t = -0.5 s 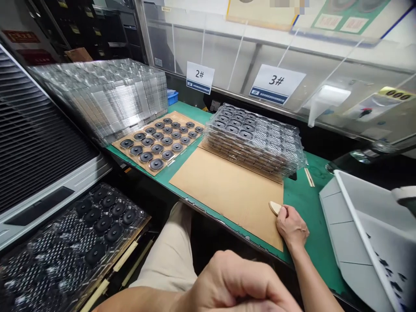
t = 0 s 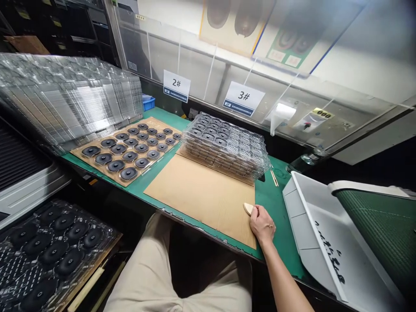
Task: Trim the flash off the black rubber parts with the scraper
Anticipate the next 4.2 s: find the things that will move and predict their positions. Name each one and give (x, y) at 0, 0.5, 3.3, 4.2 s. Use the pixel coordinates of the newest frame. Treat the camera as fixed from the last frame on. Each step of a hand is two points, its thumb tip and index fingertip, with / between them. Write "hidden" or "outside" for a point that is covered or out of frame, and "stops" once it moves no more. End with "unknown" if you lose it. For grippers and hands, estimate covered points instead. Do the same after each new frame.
right hand: (256, 209)/(253, 208) (257, 209)/(254, 208) (199, 264)/(200, 233) (243, 230)/(257, 237)

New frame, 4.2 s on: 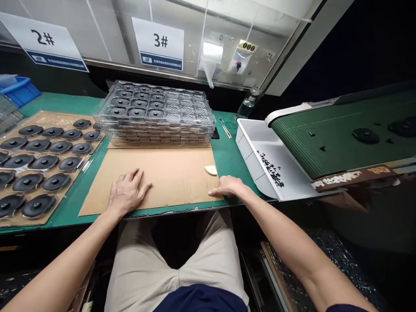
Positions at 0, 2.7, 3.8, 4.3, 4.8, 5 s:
black rubber disc: (365, 135) (365, 135) (365, 135) (365, 135) (365, 135) (346, 139)
left hand: (148, 183)/(143, 172) (195, 254)/(205, 244) unknown
right hand: (210, 193)/(222, 192) (227, 264)/(217, 265) unknown

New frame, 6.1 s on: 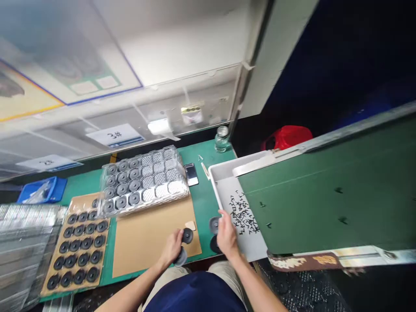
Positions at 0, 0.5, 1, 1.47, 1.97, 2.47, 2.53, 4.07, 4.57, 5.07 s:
black rubber disc: (180, 257) (146, 245) (135, 232) stops
black rubber disc: (187, 235) (152, 229) (148, 228) stops
black rubber disc: (215, 225) (175, 216) stops
black rubber disc: (216, 244) (167, 227) stops
black rubber disc: outside outside outside outside outside outside outside (151, 285) (144, 274) (146, 271)
black rubber disc: outside outside outside outside outside outside outside (156, 254) (153, 248) (152, 246)
black rubber disc: outside outside outside outside outside outside outside hidden (168, 235) (181, 234)
black rubber disc: outside outside outside outside outside outside outside hidden (166, 248) (169, 244)
left hand: (190, 234)/(187, 232) (150, 230)/(150, 227) (134, 224)/(133, 222) (128, 231)/(132, 236) unknown
right hand: (223, 219)/(220, 212) (171, 213)/(178, 209) (173, 227)/(179, 222) (221, 275)/(220, 283) outside outside outside unknown

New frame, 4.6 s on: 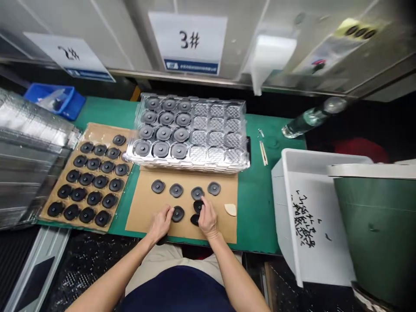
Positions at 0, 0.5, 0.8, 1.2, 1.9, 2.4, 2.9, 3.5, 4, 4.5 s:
cream wedge scraper: (230, 209) (230, 209) (230, 209) (230, 209) (230, 209) (230, 209) (234, 217) outside outside outside
black rubber disc: (161, 238) (164, 236) (168, 264) outside (190, 291) (184, 290) (165, 301) (171, 301) (171, 305) (172, 300)
black rubber disc: (199, 206) (216, 212) stops
left hand: (173, 209)/(173, 214) (162, 210)/(166, 210) (160, 241)/(166, 238) outside/(162, 298) outside/(182, 278) outside/(184, 269) outside/(164, 281) outside/(166, 287) outside/(171, 284) outside/(172, 282)
right hand: (205, 207)/(201, 198) (223, 217)/(224, 209) (189, 272)/(184, 268) outside (202, 304)/(200, 300) (210, 261)/(206, 262) (231, 223)/(234, 219) outside outside outside

